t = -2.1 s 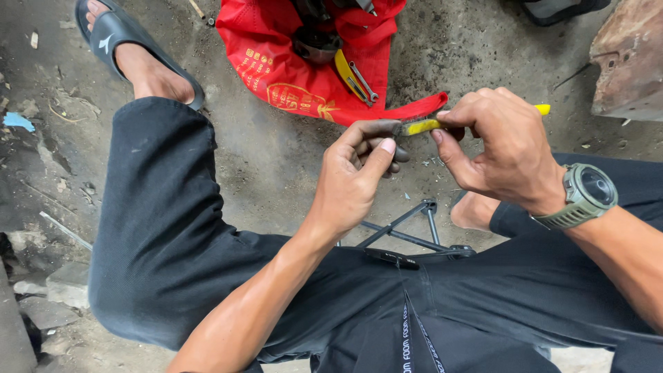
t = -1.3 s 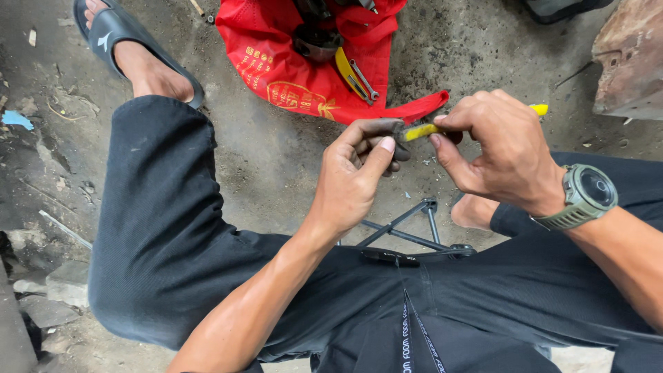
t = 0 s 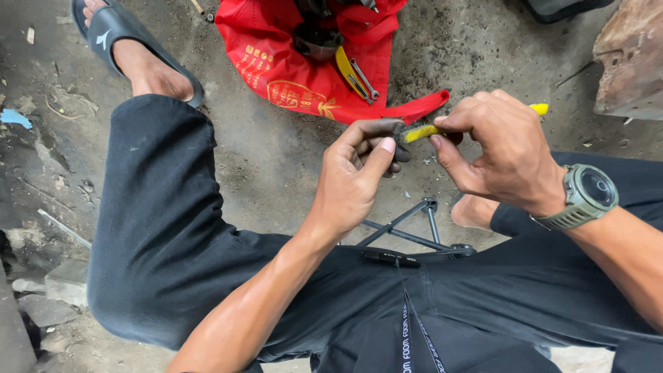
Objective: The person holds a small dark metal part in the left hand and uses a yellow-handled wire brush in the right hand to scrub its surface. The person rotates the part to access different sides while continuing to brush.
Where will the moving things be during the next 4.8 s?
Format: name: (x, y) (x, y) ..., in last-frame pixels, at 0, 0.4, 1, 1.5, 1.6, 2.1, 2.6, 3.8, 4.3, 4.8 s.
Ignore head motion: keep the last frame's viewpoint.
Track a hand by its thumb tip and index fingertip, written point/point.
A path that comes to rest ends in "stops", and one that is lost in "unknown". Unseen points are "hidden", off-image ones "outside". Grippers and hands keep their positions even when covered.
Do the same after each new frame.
yellow-handled wire brush: (426, 131) (424, 134) (430, 128) (434, 139) (431, 142) (423, 159) (409, 201) (450, 215) (494, 208) (519, 193)
small dark metal part: (397, 133) (396, 132) (396, 131) (398, 147) (395, 148) (390, 162) (380, 193) (417, 221) (462, 216) (480, 226)
left hand: (392, 144)/(399, 129) (391, 143)/(398, 129) (391, 143)/(400, 130) (392, 158)/(401, 142) (388, 158)/(396, 143) (391, 177)/(396, 160) (381, 204)/(387, 185) (432, 235)/(445, 216) (461, 234)/(465, 204) (474, 244)/(477, 216)
right hand: (435, 134)/(444, 124) (434, 139)/(440, 126) (439, 130)/(450, 122) (446, 143)/(454, 131) (442, 147)/(449, 135) (434, 164)/(443, 154) (416, 202)/(422, 196) (459, 220)/(469, 212) (500, 212)/(520, 208) (519, 198)/(553, 191)

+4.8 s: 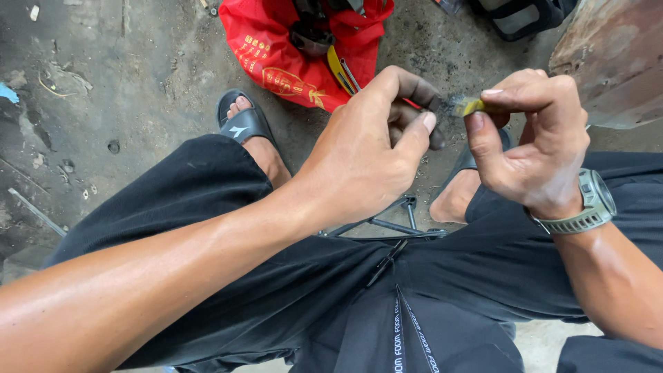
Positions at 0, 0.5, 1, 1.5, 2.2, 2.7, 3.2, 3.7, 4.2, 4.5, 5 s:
yellow-handled wire brush: (472, 106) (465, 110) (470, 105) (461, 107) (449, 107) (441, 120) (436, 115) (445, 111) (450, 122) (440, 121) (437, 118)
small dark metal part: (435, 108) (427, 108) (427, 105) (418, 108) (416, 109) (421, 109) (424, 104) (420, 103) (425, 107) stops
left hand: (429, 119)/(433, 104) (423, 121)/(425, 106) (423, 119)/(426, 104) (412, 122)/(415, 111) (411, 122)/(414, 111) (415, 124)/(419, 112) (414, 118)/(425, 107) (412, 117)/(423, 98) (416, 121)/(430, 104) (419, 125)/(430, 106) (415, 125)/(418, 103)
right hand: (473, 111)/(499, 98) (469, 115)/(490, 102) (473, 111)/(497, 95) (465, 116)/(481, 100) (454, 116)/(466, 103) (446, 130)/(457, 113) (445, 125)/(453, 108) (450, 120)/(464, 109) (454, 125)/(468, 112) (448, 126)/(457, 115) (445, 124)/(455, 113)

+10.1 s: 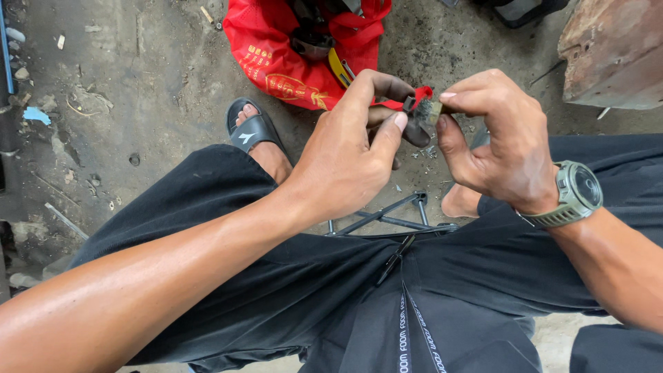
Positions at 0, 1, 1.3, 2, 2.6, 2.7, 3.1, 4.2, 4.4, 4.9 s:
yellow-handled wire brush: (434, 111) (431, 119) (426, 121) (428, 116) (425, 117) (427, 112) (426, 114) (431, 120) (426, 123) (425, 116)
right hand: (443, 113)/(450, 101) (438, 119)/(447, 108) (435, 122)/(444, 110) (438, 117)/(446, 106) (436, 118)/(444, 109) (436, 114)/(445, 107) (436, 114)/(446, 109) (440, 121)/(449, 109) (436, 123)/(443, 114) (437, 117)/(445, 108)

